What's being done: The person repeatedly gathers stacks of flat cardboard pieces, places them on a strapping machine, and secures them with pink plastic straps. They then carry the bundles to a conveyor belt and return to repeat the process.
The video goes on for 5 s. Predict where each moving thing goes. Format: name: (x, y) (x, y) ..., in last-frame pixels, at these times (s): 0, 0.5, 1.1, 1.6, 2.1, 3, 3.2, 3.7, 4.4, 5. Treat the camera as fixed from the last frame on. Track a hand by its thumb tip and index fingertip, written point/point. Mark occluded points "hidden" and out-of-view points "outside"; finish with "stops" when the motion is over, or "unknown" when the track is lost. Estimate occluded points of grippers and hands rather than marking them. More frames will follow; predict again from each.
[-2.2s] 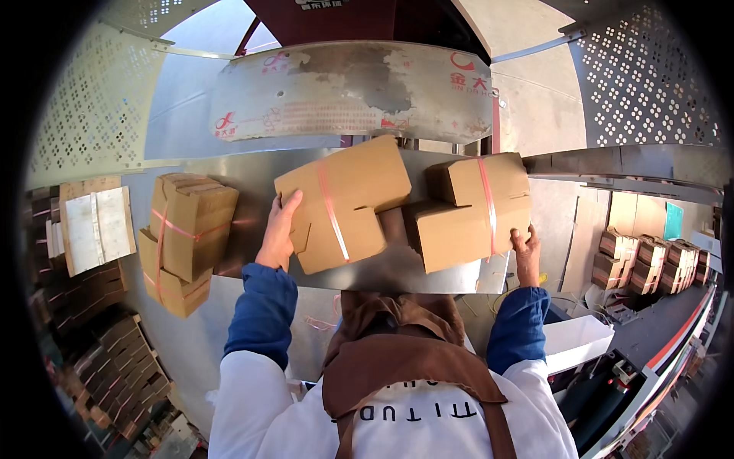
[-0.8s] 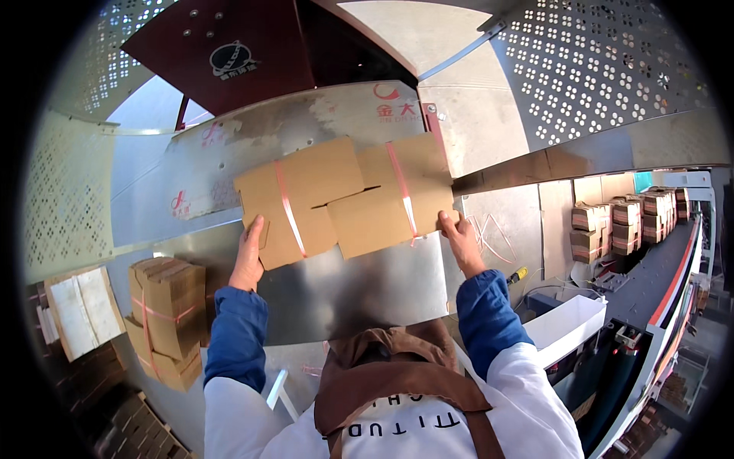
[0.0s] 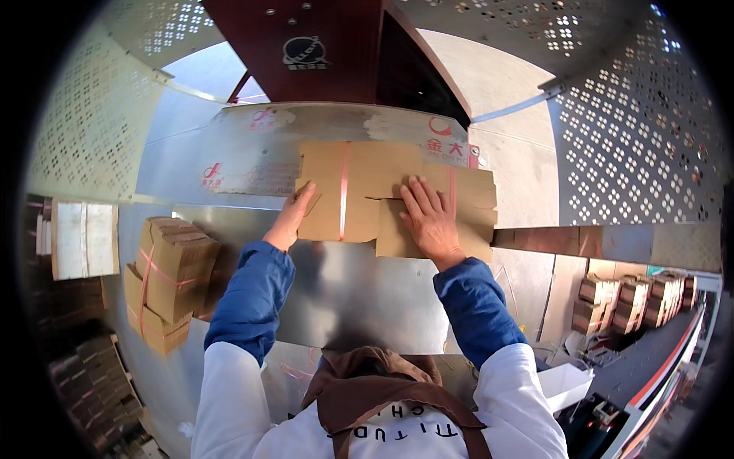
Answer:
strapped cardboard bundle: (353, 190) (352, 192) (352, 190) (352, 190) (355, 191) (357, 191) (336, 231) (374, 308) (419, 300) (419, 300)
strapped cardboard bundle: (442, 212) (447, 213) (447, 212) (445, 213) (444, 214) (447, 219) (438, 240) (406, 214) (436, 214) (436, 214)
cross-strapped double cardboard bundle: (172, 281) (172, 281) (172, 281) (172, 281) (172, 281) (172, 281) (172, 281) (172, 281) (169, 281) (233, 270)
left hand: (310, 184)/(313, 187) (302, 189)/(316, 190) (307, 189)/(316, 195) (306, 188)/(315, 191) (306, 189)/(313, 194) (360, 140)/(359, 155) (325, 181)/(330, 193) (331, 275)/(346, 272) (152, 291)/(131, 271) (179, 293)/(192, 283)
right hand: (409, 212)/(407, 188) (403, 223)/(402, 197) (403, 220)/(401, 195) (399, 219)/(397, 194) (398, 220)/(399, 198) (404, 235)/(406, 211) (430, 290)/(463, 275) (428, 284)/(436, 270) (309, 320)/(317, 298) (248, 293)/(261, 281)

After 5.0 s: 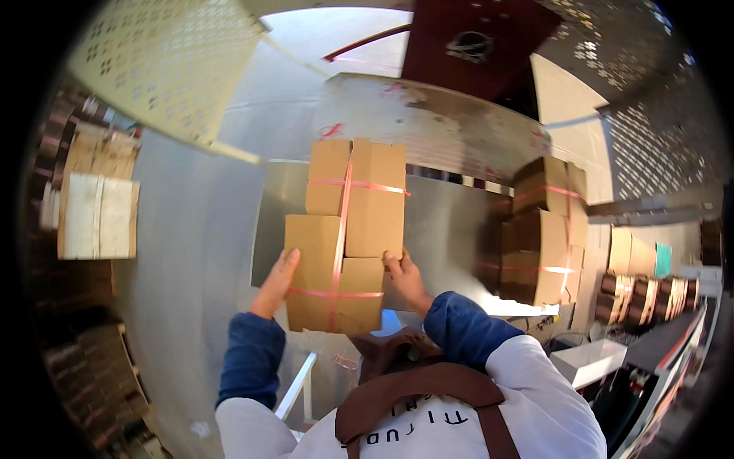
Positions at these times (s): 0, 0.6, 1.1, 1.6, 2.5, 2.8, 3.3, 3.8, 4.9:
strapped cardboard bundle: (541, 257) (541, 257) (540, 266) (541, 256) (543, 252) (541, 252) (546, 253) (540, 256) (516, 227)
strapped cardboard bundle: (550, 193) (550, 193) (556, 194) (560, 185) (566, 184) (565, 182) (567, 183) (557, 186) (491, 161)
cross-strapped double cardboard bundle: (346, 235) (459, 217) (456, 227) (460, 214) (467, 211) (466, 210) (470, 209) (459, 213) (434, 270)
left hand: (296, 252)/(304, 244) (444, 222)/(436, 221) (433, 189)/(448, 194) (438, 169)/(447, 177) (461, 174)/(448, 182) (461, 174)/(448, 181) (455, 173)/(446, 181) (460, 170)/(448, 177) (413, 295)/(404, 288)
right hand: (387, 255)/(392, 245) (568, 253)/(573, 238) (569, 239)/(553, 239) (570, 232)/(570, 232) (549, 226)/(558, 205) (548, 227)/(557, 205) (566, 228)/(572, 214) (563, 233)/(557, 238) (510, 169)/(511, 167)

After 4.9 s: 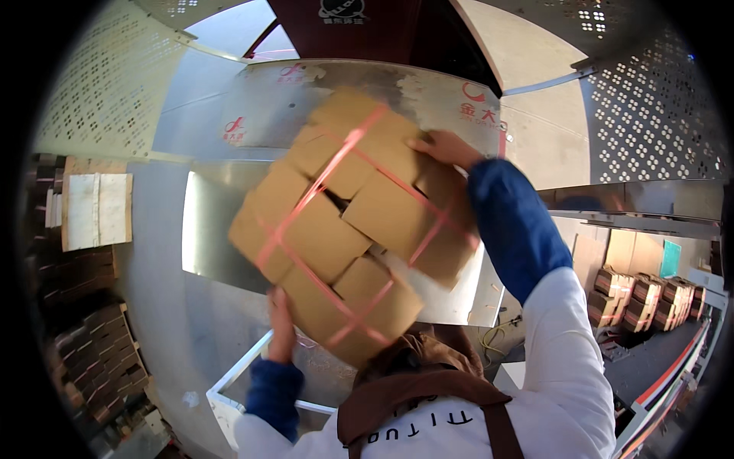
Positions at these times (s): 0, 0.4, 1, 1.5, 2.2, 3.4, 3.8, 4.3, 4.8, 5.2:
strapped cardboard bundle: (415, 218) (341, 194) (353, 158) (372, 152) (376, 151) (372, 149) (376, 144) (364, 142) (325, 176) (367, 251)
strapped cardboard bundle: (353, 140) (297, 283) (332, 258) (343, 250) (346, 248) (344, 245) (347, 242) (327, 245) (303, 281) (347, 343)
cross-strapped double cardboard bundle: (321, 264) (418, 277) (451, 226) (467, 216) (465, 212) (468, 211) (468, 213) (444, 220) (410, 241) (440, 290)
left hand: (278, 290)/(283, 281) (283, 295)/(267, 267) (294, 206)/(300, 204) (324, 156)/(328, 163) (326, 155)/(329, 160) (326, 154)/(326, 157) (328, 151)/(326, 153) unknown
right hand: (408, 144)/(424, 140) (493, 228)/(527, 201) (490, 240)/(492, 229) (509, 232)/(505, 233) (504, 233)/(512, 230) (502, 229)/(506, 229) (504, 226)/(505, 221) (485, 229)/(480, 229) (460, 242)/(448, 240) (485, 289)/(474, 288)

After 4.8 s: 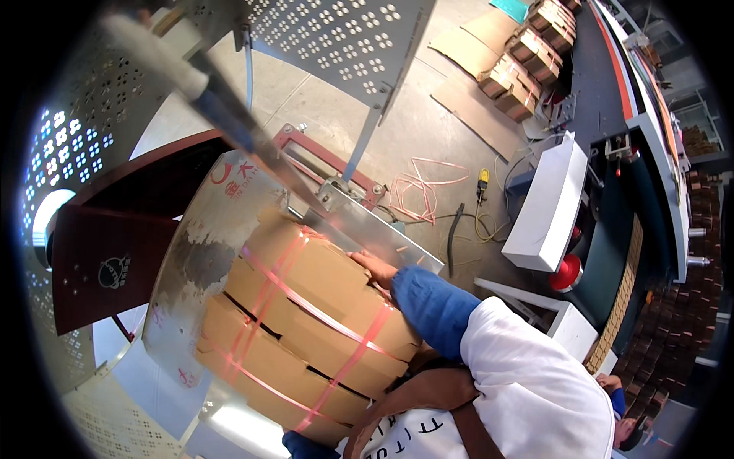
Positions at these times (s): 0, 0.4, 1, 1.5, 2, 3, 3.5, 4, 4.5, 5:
strapped cardboard bundle: (239, 344) (297, 362) (438, 211) (512, 93) (477, 21) outside outside outside outside (565, 0)
strapped cardboard bundle: (312, 404) (368, 412) (463, 323) (499, 172) (471, 59) outside outside outside outside outside
cross-strapped double cardboard bundle: (327, 298) (377, 304) (530, 213) (577, 166) (540, 80) outside outside outside outside (560, 1)
right hand: (350, 253)/(347, 258) (403, 257)/(399, 263) (567, 216)/(554, 212) (602, 195)/(594, 189) (571, 99)/(562, 96) outside outside outside (559, 6)/(556, 8) (560, 10)/(556, 12)

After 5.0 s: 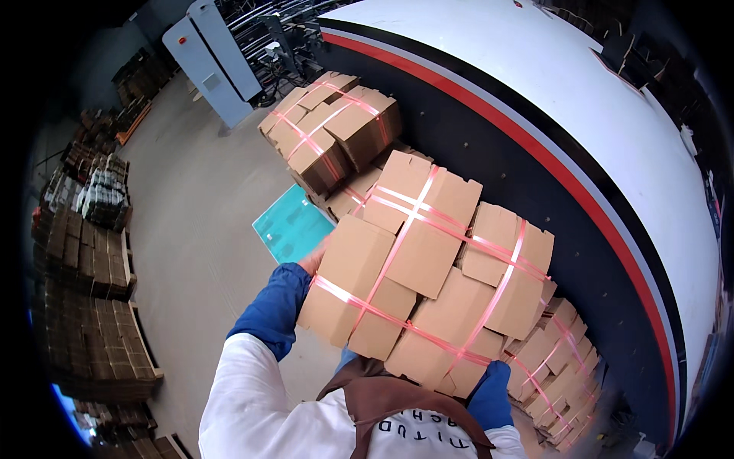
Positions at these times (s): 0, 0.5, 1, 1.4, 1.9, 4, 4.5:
strapped cardboard bundle: (420, 212) (410, 162) (413, 162) (410, 165) (417, 162) hidden hidden
strapped cardboard bundle: (358, 293) (358, 201) (363, 199) (355, 202) (359, 194) hidden hidden
cross-strapped double cardboard bundle: (476, 298) (438, 232) (439, 233) (435, 235) (438, 234) hidden hidden
left hand: (349, 228)/(363, 236) (354, 165)/(350, 168) (353, 170)/(346, 165) (322, 192)/(321, 198) (330, 183)/(328, 189) unknown
right hand: (517, 333)/(502, 325) (466, 271)/(455, 264) (465, 270)/(454, 265) (467, 272)/(459, 270) (465, 270)/(456, 265) outside outside

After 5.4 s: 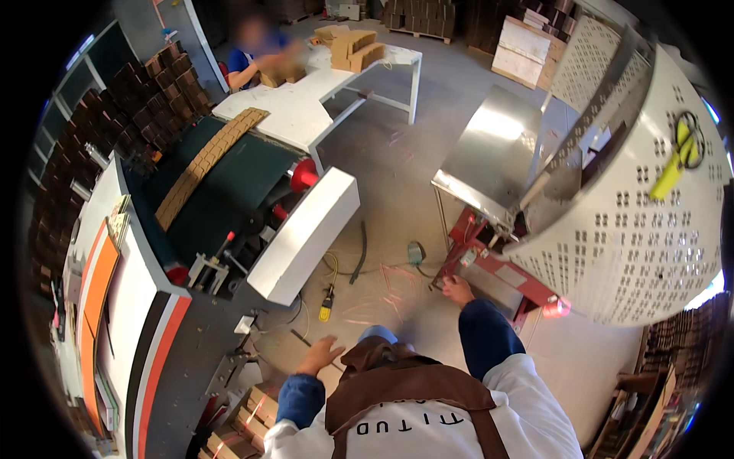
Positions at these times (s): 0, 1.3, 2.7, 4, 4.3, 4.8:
unstrapped stack of flat cardboard: (357, 50) (357, 50) (348, 47) (467, 148) (510, 148) (501, 185)
left hand: (345, 350)/(336, 340) (348, 95)/(333, 94) (334, 66)/(332, 66) (485, 134)/(474, 139) (496, 130)/(518, 145) (485, 173)/(511, 174)
right hand: (445, 282)/(445, 281) (397, 105)/(401, 110) (366, 48)/(365, 53) (457, 192)/(449, 197) (496, 181)/(494, 192) (479, 217)/(474, 222)

